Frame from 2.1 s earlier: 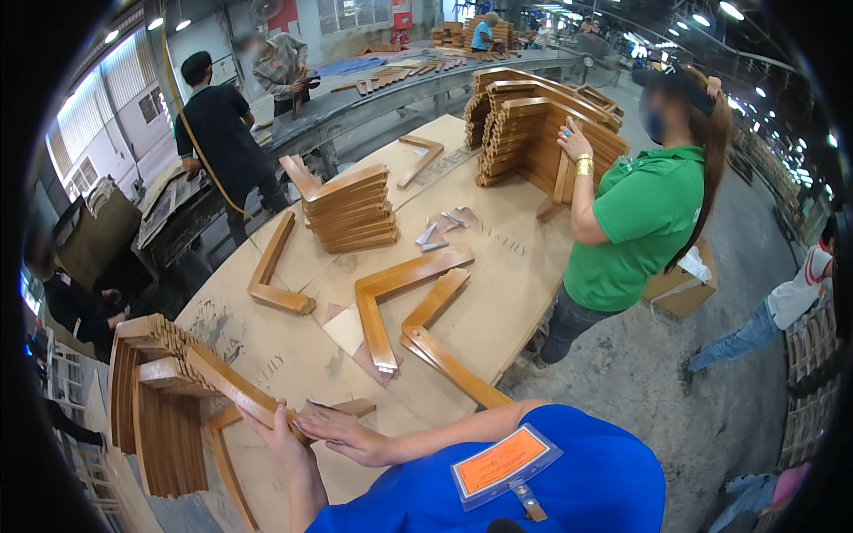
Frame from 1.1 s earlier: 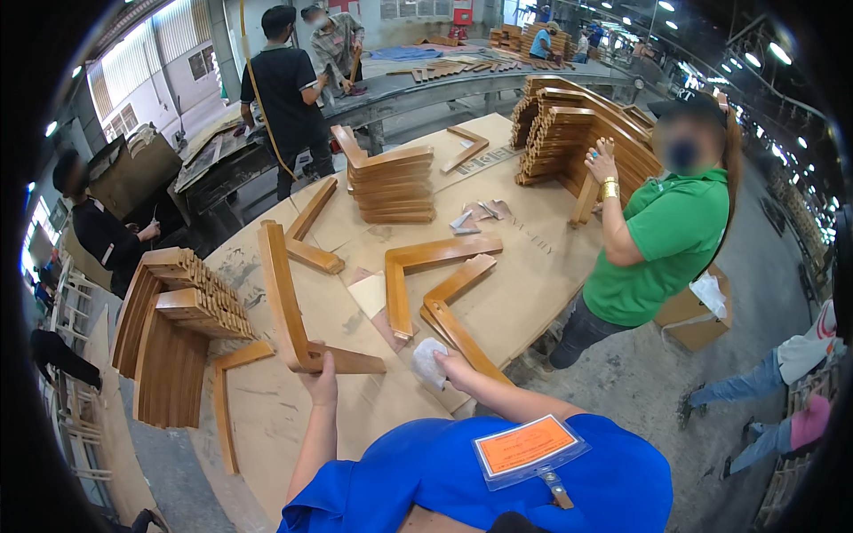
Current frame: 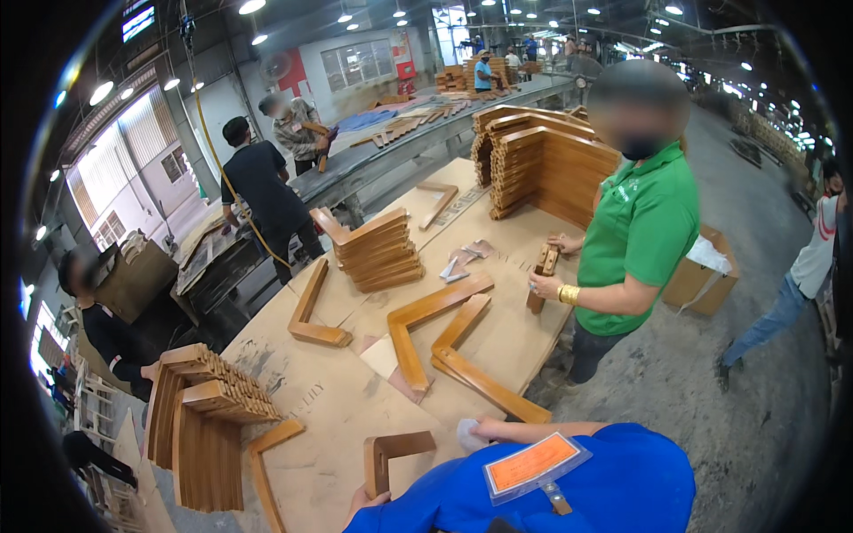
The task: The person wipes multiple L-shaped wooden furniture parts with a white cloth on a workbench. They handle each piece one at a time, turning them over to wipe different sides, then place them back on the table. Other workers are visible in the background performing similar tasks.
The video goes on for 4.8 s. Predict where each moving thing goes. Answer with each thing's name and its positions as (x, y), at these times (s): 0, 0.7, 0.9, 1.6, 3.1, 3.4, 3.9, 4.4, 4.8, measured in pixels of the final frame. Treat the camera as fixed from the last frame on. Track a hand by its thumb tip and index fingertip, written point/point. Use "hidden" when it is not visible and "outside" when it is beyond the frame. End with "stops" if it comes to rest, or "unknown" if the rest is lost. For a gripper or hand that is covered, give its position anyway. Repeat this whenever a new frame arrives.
L-shaped varnished wooden part: (377, 457) (377, 450) (371, 449) (322, 341) (339, 379) (336, 390) (345, 396) (330, 401) (336, 384)
white cloth-like sanding sheet: (471, 433) (485, 346) (502, 427) (359, 307) (406, 331) (446, 319) (447, 328) (476, 314) (409, 338)
left hand: (388, 496)/(381, 485) (380, 489)/(376, 477) (374, 489)/(369, 478) (345, 383)/(343, 368) (365, 428)/(360, 413) (363, 439)/(358, 419) (370, 443)/(364, 424) (359, 446)/(354, 427) (363, 432)/(366, 415)
right hand: (466, 432)/(464, 429) (493, 343)/(485, 334) (501, 410)/(497, 403) (354, 338)/(329, 322) (378, 370)/(367, 347) (414, 344)/(411, 320) (413, 349)/(410, 324) (460, 323)/(460, 303) (392, 373)/(372, 354)

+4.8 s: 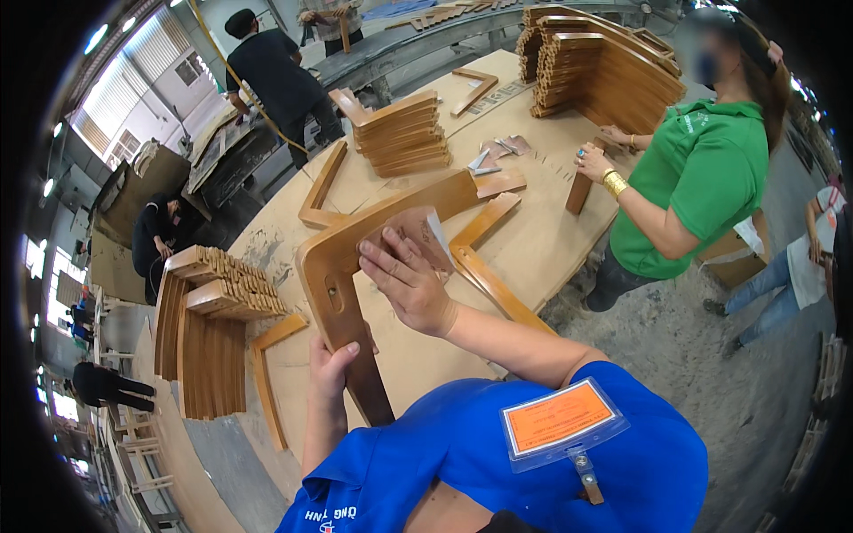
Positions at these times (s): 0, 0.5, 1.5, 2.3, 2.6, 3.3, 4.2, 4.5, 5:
L-shaped varnished wooden part: (331, 289) (340, 294) (345, 339) (415, 363) (416, 364) (415, 366) (407, 373) (399, 377) (408, 378)
white cloth-like sanding sheet: (421, 237) (440, 241) (506, 201) (522, 339) hidden hidden (521, 352) (505, 356) (393, 309)
left hand: (356, 349)/(362, 326) (362, 353)/(367, 329) (364, 383)/(364, 361) (409, 392)/(402, 369) (413, 398)/(403, 379) (407, 401)/(392, 382) (396, 406)/(386, 385) (383, 402)/(378, 386) (381, 390)/(361, 388)
right hand: (397, 278)/(375, 255) (411, 271)/(397, 249) (510, 216)/(505, 199) (530, 357)/(526, 350) (540, 357)/(540, 351) (530, 360)/(531, 355) (530, 367)/(528, 364) (508, 355)/(499, 350) (411, 337)/(391, 345)

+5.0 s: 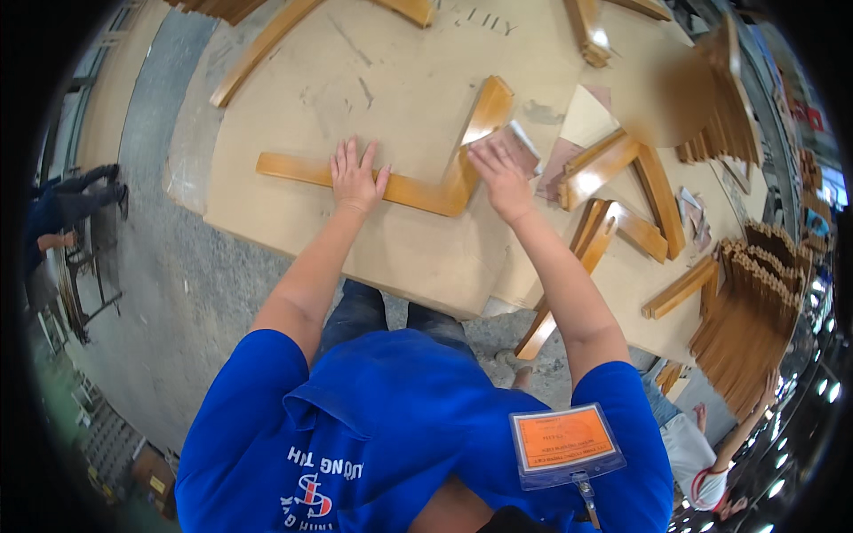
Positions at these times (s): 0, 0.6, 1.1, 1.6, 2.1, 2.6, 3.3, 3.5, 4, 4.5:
L-shaped varnished wooden part: (421, 196) (419, 199) (415, 200) (415, 200) (416, 201) (417, 199) (429, 196) (433, 192) (425, 119) (302, 224)
white cloth-like sanding sheet: (514, 149) (488, 151) (518, 95) (517, 96) (523, 108) (505, 149) (506, 244) (479, 237) (540, 91) (369, 186)
left hand: (385, 168)/(372, 142) (382, 174)/(373, 144) (381, 176)/(373, 147) (380, 176)/(372, 147) (382, 180)/(372, 153) (385, 178)/(373, 152) (406, 206)/(405, 172) (409, 204)/(408, 173) (396, 195)/(365, 130) (302, 259)/(285, 233)
right hand: (485, 188)/(462, 165) (480, 170)/(455, 156) (494, 127)/(481, 107) (492, 115)/(484, 91) (489, 134)/(485, 116) (476, 168)/(469, 148) (481, 244)/(480, 224) (499, 222)/(496, 208) (464, 108)/(517, 61) (354, 187)/(318, 150)

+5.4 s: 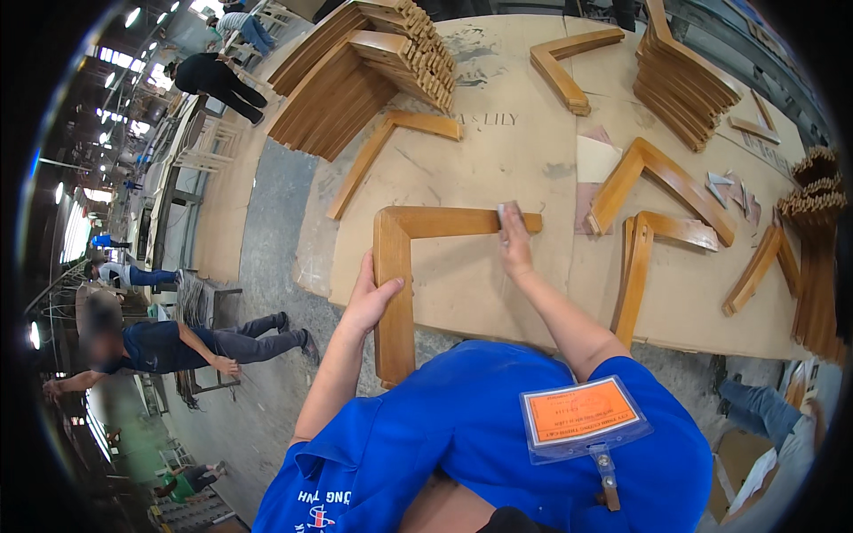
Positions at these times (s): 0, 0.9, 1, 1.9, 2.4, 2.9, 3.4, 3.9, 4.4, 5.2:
L-shaped varnished wooden part: (392, 253) (397, 236) (396, 229) (401, 238) (430, 210) (451, 138) (458, 165) (403, 220) (420, 241) (366, 144)
white cloth-like sanding sheet: (508, 215) (538, 221) (532, 220) (549, 215) (471, 248) (524, 234) (543, 204) (525, 227) (541, 246) (574, 359)
left hand: (398, 280)/(381, 244) (405, 265)/(383, 231) (410, 261)/(389, 225) (418, 250)/(403, 226) (421, 192)/(406, 165) (360, 321)/(360, 303) (466, 434)/(461, 436) (385, 322)/(351, 299) (409, 324)/(395, 320) (352, 210)/(341, 207)
right hand: (486, 218)/(478, 202) (533, 213)/(527, 201) (527, 212)/(532, 198) (531, 207)/(537, 193) (472, 242)/(454, 242) (547, 199)/(497, 228) (515, 195)/(499, 211) (496, 209)/(490, 225) (512, 235)/(510, 250) (603, 431)/(599, 441)

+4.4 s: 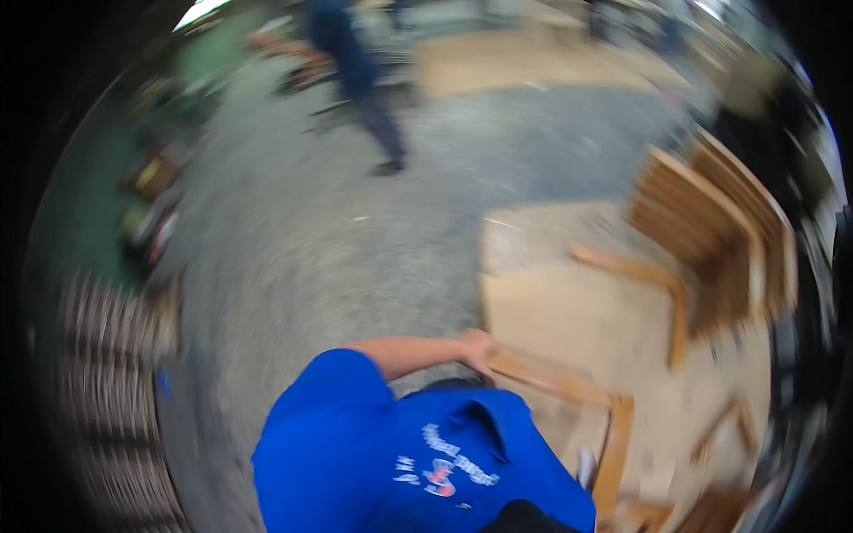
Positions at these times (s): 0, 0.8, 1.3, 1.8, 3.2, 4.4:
L-shaped varnished wooden part: (586, 393) (651, 278) (650, 270) (654, 268) stops
white cloth-like sanding sheet: (585, 465) (493, 515) outside outside hidden (584, 421)
L-shaped varnished wooden part: (633, 513) (633, 513) (633, 513) outside (621, 515) (599, 395)
L-shaped varnished wooden part: (591, 529) (591, 529) (591, 529) (587, 530) hidden (621, 405)
left hand: (490, 379)/(486, 357) (584, 268)/(581, 248) (578, 256)/(586, 239) (568, 268)/(579, 248) (439, 349)/(439, 326) (536, 411)/(544, 401)
right hand: (591, 439)/(575, 435) outside outside outside (654, 506)/(656, 504) (610, 420)/(604, 413)

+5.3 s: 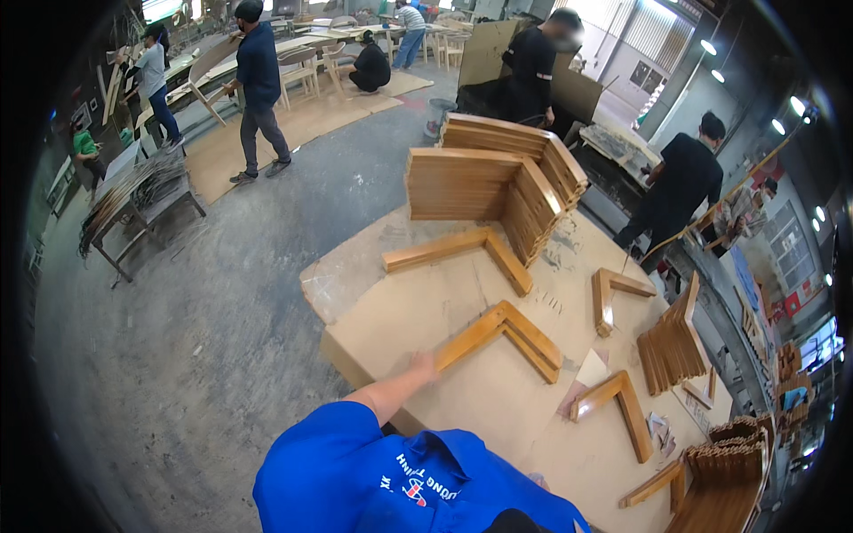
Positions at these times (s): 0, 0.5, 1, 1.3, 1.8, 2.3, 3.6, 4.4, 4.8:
white cloth-like sanding sheet: (536, 481) (537, 486) (534, 458) (561, 383) (520, 335) (518, 328) (520, 353) (548, 379) (515, 362)
L-shaped varnished wooden part: (489, 334) (476, 352) (475, 352) (473, 353) (470, 363) (471, 365) (482, 365) (479, 367) (474, 366)
left hand: (439, 378)/(433, 355) (419, 410)/(414, 388) (421, 400)/(414, 377) (453, 379)/(447, 345) (466, 377)/(461, 343) stops
right hand: (538, 471)/(534, 470) (542, 481)/(538, 480) (539, 449)/(538, 444) (545, 382)/(549, 369) (498, 334)/(507, 321) (496, 334)/(501, 318) (503, 353)/(507, 342) (536, 368)/(535, 369) (499, 360)/(506, 350)

